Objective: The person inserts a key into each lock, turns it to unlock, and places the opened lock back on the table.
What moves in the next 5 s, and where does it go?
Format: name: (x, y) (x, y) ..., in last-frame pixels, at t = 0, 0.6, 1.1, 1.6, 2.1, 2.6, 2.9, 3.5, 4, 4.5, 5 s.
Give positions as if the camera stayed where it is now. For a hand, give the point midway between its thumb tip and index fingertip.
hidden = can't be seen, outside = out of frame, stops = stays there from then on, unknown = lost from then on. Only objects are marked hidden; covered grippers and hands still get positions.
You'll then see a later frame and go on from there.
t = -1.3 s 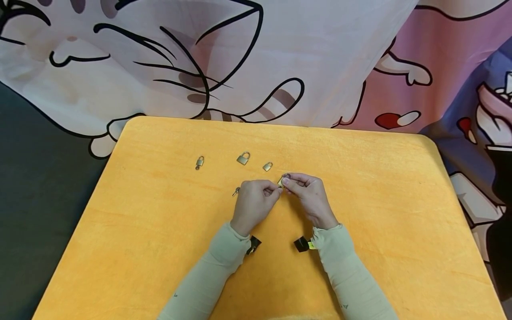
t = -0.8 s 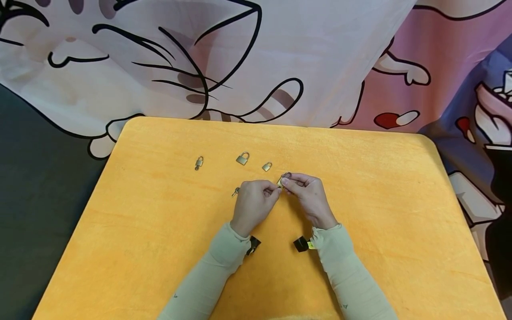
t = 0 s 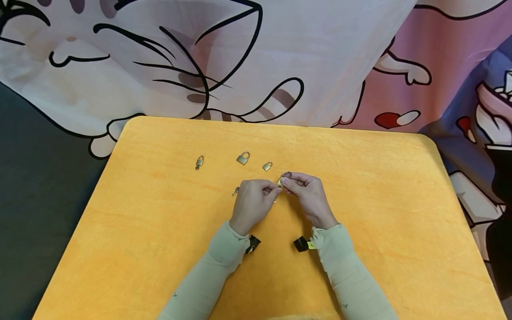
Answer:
medium brass padlock: (282, 180) (282, 180) (280, 177) (276, 176) (257, 164) (229, 164) (217, 164) (213, 164) stops
small silver key: hidden (279, 185) (276, 183) (273, 183) (255, 172) (228, 171) (217, 171) (211, 172) stops
left hand: (280, 191) (280, 190) (277, 187) (272, 184) (245, 184) (221, 186) (221, 190) (225, 195) (225, 194) (229, 189) (244, 194)
right hand: (282, 178) (282, 177) (281, 176) (278, 171) (257, 159) (226, 158) (214, 160) (209, 161) (219, 153) (246, 145) (243, 156)

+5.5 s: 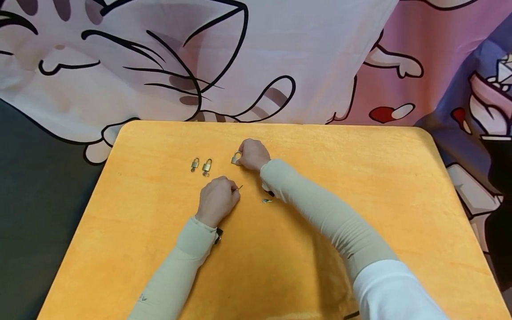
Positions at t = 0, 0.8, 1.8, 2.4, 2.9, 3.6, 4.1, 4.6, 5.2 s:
large brass padlock: (237, 158) (239, 156) (262, 164) (268, 166) stops
bunch of keys on a ring: (239, 188) (244, 180) (254, 177) (262, 176) (263, 179) (265, 179) (264, 179) (261, 185) (263, 185)
left hand: (235, 193) (241, 183) (254, 183) (262, 181) (264, 182) (266, 184) (266, 181) stops
right hand: (236, 158) (236, 159) (262, 165) (268, 168) (272, 169) stops

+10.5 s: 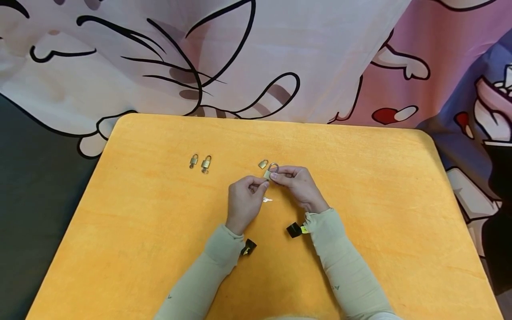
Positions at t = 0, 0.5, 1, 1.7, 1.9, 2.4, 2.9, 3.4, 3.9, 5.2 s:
large brass padlock: (270, 172) (270, 172) (270, 172) (269, 174) (270, 174) (264, 173) (237, 175) (218, 168) (218, 165) (220, 164)
bunch of keys on a ring: hidden hidden hidden (265, 187) (265, 187) (260, 182) (235, 186) (218, 183) (218, 178) hidden
left hand: (268, 184) (267, 184) (268, 184) (268, 184) (267, 184) (263, 182) (234, 183) (210, 175) (211, 177) (239, 182)
right hand: (270, 175) (270, 176) (270, 175) (270, 178) (270, 178) (264, 175) (236, 177) (216, 171) (216, 167) (254, 152)

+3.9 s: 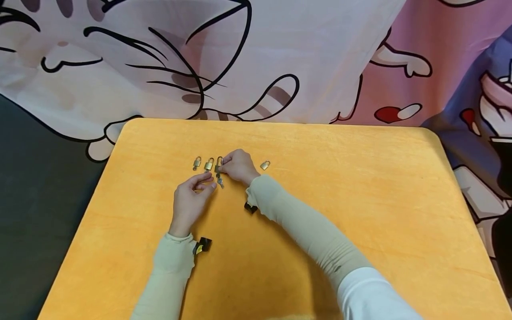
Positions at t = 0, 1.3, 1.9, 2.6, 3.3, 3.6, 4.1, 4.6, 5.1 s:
small silver key: (268, 201) (268, 201) (268, 201) (271, 203) (260, 180) (261, 176) stops
left hand: (212, 179) (240, 183) (268, 201) (269, 206) (259, 181) (259, 175) (261, 175) stops
right hand: (218, 169) (255, 153) (262, 165) (265, 168) (269, 168) stops

